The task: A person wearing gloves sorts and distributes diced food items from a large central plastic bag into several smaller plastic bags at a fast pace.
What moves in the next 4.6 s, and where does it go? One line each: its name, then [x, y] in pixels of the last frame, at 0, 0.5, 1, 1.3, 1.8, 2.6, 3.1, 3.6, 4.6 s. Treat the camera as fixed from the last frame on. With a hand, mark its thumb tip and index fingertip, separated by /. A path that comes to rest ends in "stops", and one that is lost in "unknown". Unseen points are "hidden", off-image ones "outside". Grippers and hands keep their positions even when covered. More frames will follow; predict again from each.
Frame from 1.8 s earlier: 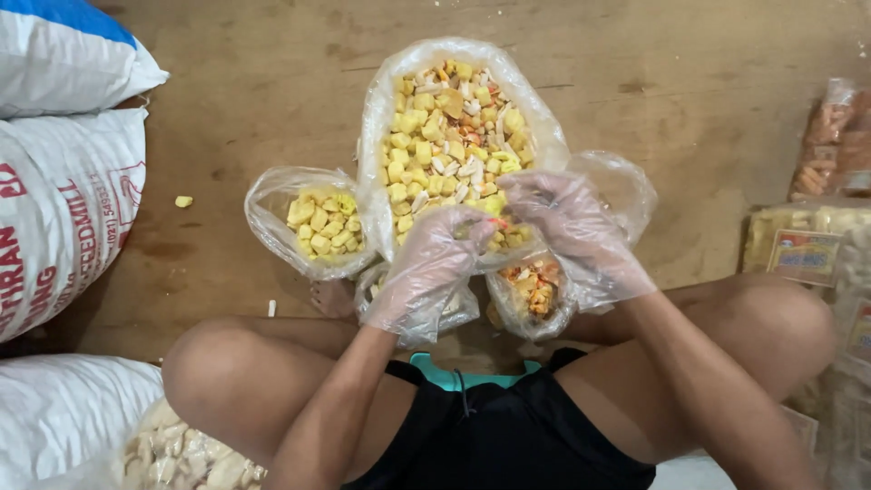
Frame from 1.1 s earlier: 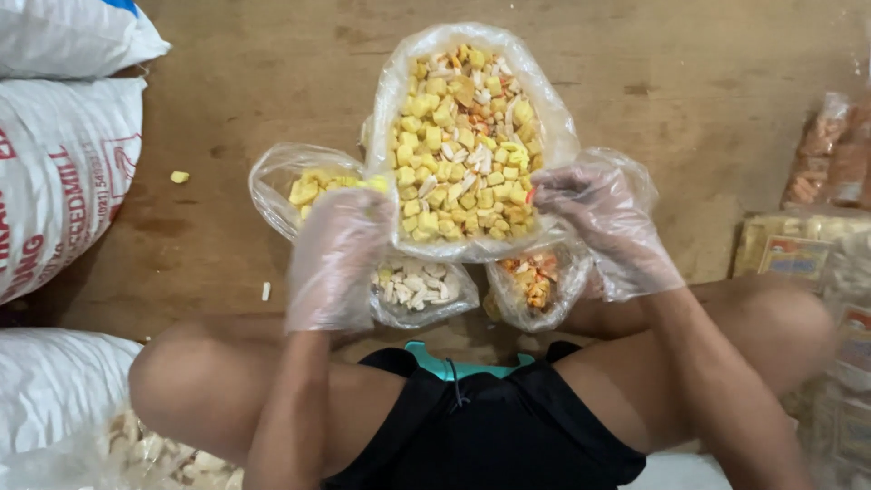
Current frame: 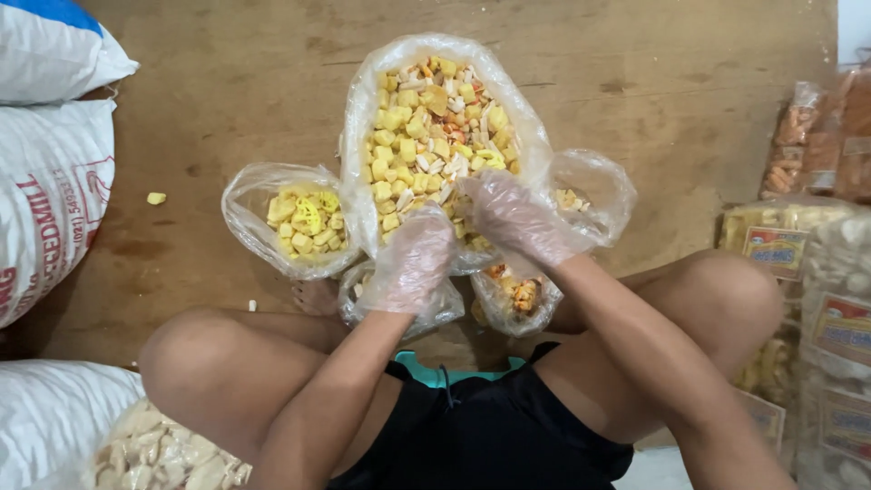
pale yellow snack piece: hidden hidden hidden hidden hidden [421, 185] [470, 195] hidden hidden
left hand: [422, 224]/[420, 222] [439, 233]/[436, 234] [455, 217]/[458, 218] [430, 182]/[429, 179] [346, 162]/[341, 151] [416, 190]/[410, 168] [469, 188]/[468, 172] [440, 191]/[445, 198] [439, 207]/[447, 218]
right hand: [465, 217]/[466, 206] [454, 190]/[473, 193] [468, 209]/[467, 207] [436, 205]/[435, 193] [417, 218]/[411, 207] [432, 188]/[425, 164] [481, 201]/[472, 196] [533, 263]/[527, 249] [473, 213]/[473, 208]

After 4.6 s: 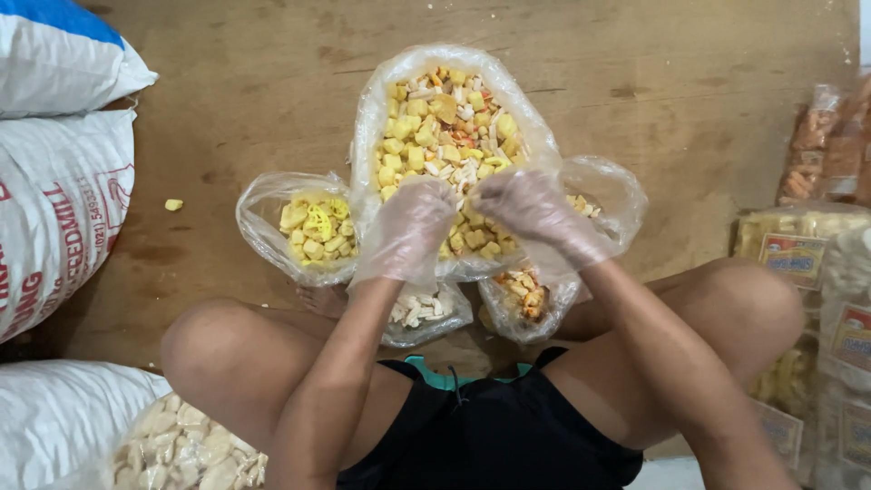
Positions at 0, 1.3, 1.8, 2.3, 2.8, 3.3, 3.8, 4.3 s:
orange snack piece: hidden hidden hidden hidden [482, 200] [454, 186] [478, 199] [526, 279]
left hand: [443, 213]/[452, 224] [410, 219]/[417, 203] [467, 253]/[465, 254] [443, 211]/[440, 209] [477, 207]/[479, 193] [451, 206]/[450, 217] [477, 212]/[473, 206] [443, 189]/[443, 183]
right hand: [477, 220]/[478, 214] [456, 180]/[464, 194] [459, 196]/[472, 185] [466, 198]/[478, 187] [473, 195]/[466, 198] [473, 219]/[462, 186] [472, 219]/[480, 205] [529, 297]/[524, 281]

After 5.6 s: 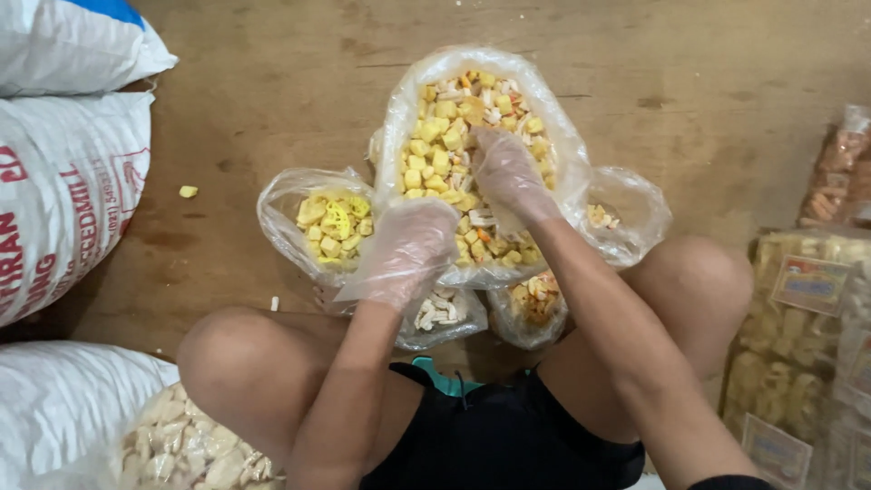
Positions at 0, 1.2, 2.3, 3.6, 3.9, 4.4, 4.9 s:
cream round chip: hidden hidden hidden [506, 240] [497, 229] [504, 206] [567, 317]
left hand: [431, 234]/[437, 241] [458, 204]/[445, 222] [452, 216]/[443, 228] [477, 239]/[475, 247] [489, 246]/[488, 238] [520, 224]/[513, 229] [545, 329]/[543, 323]
right hand: [469, 168]/[464, 151] [460, 158]/[460, 146] [481, 153]/[481, 158] [476, 135]/[473, 118] [475, 141]/[468, 137] [532, 214]/[532, 208] [561, 341]/[558, 312]

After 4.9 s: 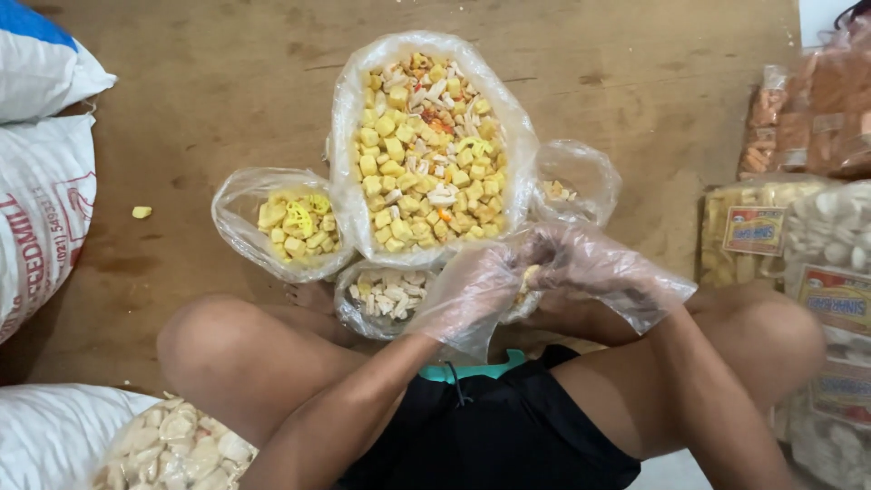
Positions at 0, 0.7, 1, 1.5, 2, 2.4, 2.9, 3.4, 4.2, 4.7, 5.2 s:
flat pale yellow chip: hidden hidden hidden [431, 136] [460, 144] [496, 174] [517, 253] hidden hidden hidden hidden
white rectangular snack stick: hidden hidden hidden hidden hidden hidden hidden hidden [440, 171] [462, 169] [448, 206]
left hand: [510, 292]/[508, 288] [456, 237]/[463, 238] [462, 249]/[463, 251] [447, 246]/[458, 249] [449, 170]/[451, 176] [440, 198]/[435, 201] [421, 211]/[411, 216] [402, 206]/[397, 208] [421, 200]/[405, 218] [404, 251]/[390, 273] [431, 241]/[429, 239]
right hand: [524, 297]/[519, 272] [455, 182]/[447, 167] [430, 149]/[424, 139] [430, 147]/[427, 143] [464, 152]/[466, 151] [493, 189]/[493, 185] [530, 282]/[512, 250] [455, 224]/[458, 209] [429, 201]/[436, 182] [440, 192]/[437, 192] [451, 231]/[428, 231]

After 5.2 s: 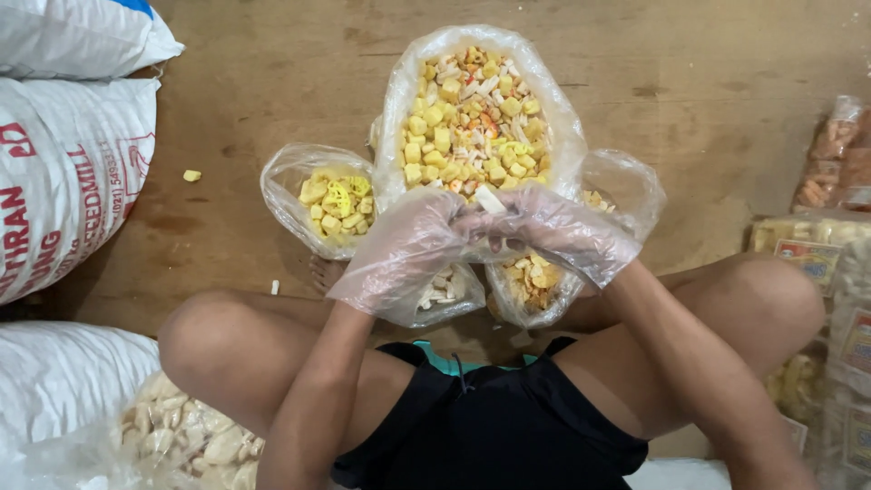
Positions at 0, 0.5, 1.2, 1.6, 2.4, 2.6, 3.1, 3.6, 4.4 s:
left hand: [468, 235]/[466, 232] [462, 237]/[451, 249] [449, 260]/[438, 265] [398, 283]/[397, 302] [405, 286]/[402, 305] [384, 282]/[385, 289] [422, 224]/[419, 243] [431, 210]/[429, 225] [441, 220]/[446, 223]
right hand: [491, 226]/[466, 225] [481, 223]/[472, 235] [458, 293]/[447, 293] [450, 245]/[457, 244] [443, 218]/[437, 204] [430, 208]/[452, 190] [439, 215]/[437, 214] [485, 207]/[480, 206] [484, 220]/[479, 214]

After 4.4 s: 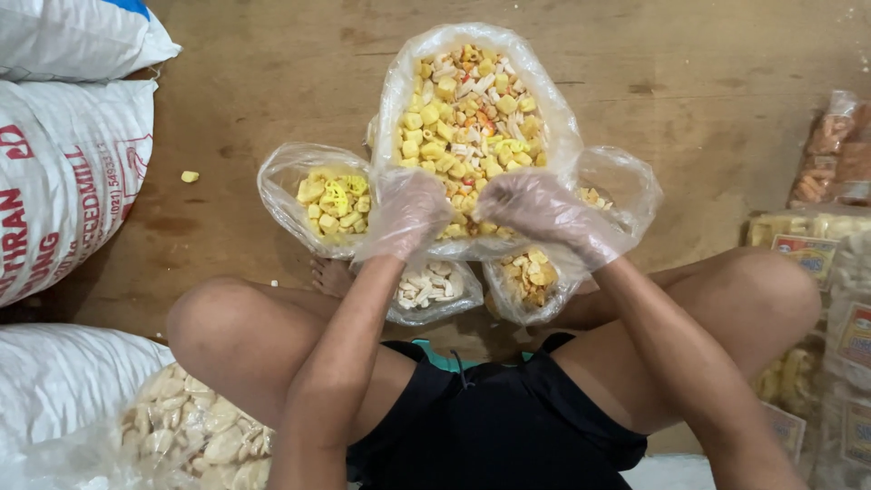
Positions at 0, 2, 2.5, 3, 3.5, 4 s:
small orange and yellow snack piece: hidden hidden hidden [435, 190] [461, 162] [500, 182]
left hand: [438, 217]/[442, 219] [433, 181]/[430, 189] [431, 191]/[426, 201] [373, 178]/[386, 170] [453, 178]/[454, 198] [491, 188]/[496, 186]
right hand: [479, 215]/[474, 210] [480, 166]/[496, 167] [480, 160]/[487, 160] [462, 184]/[473, 185] [463, 169]/[465, 165] [502, 188]/[512, 170]

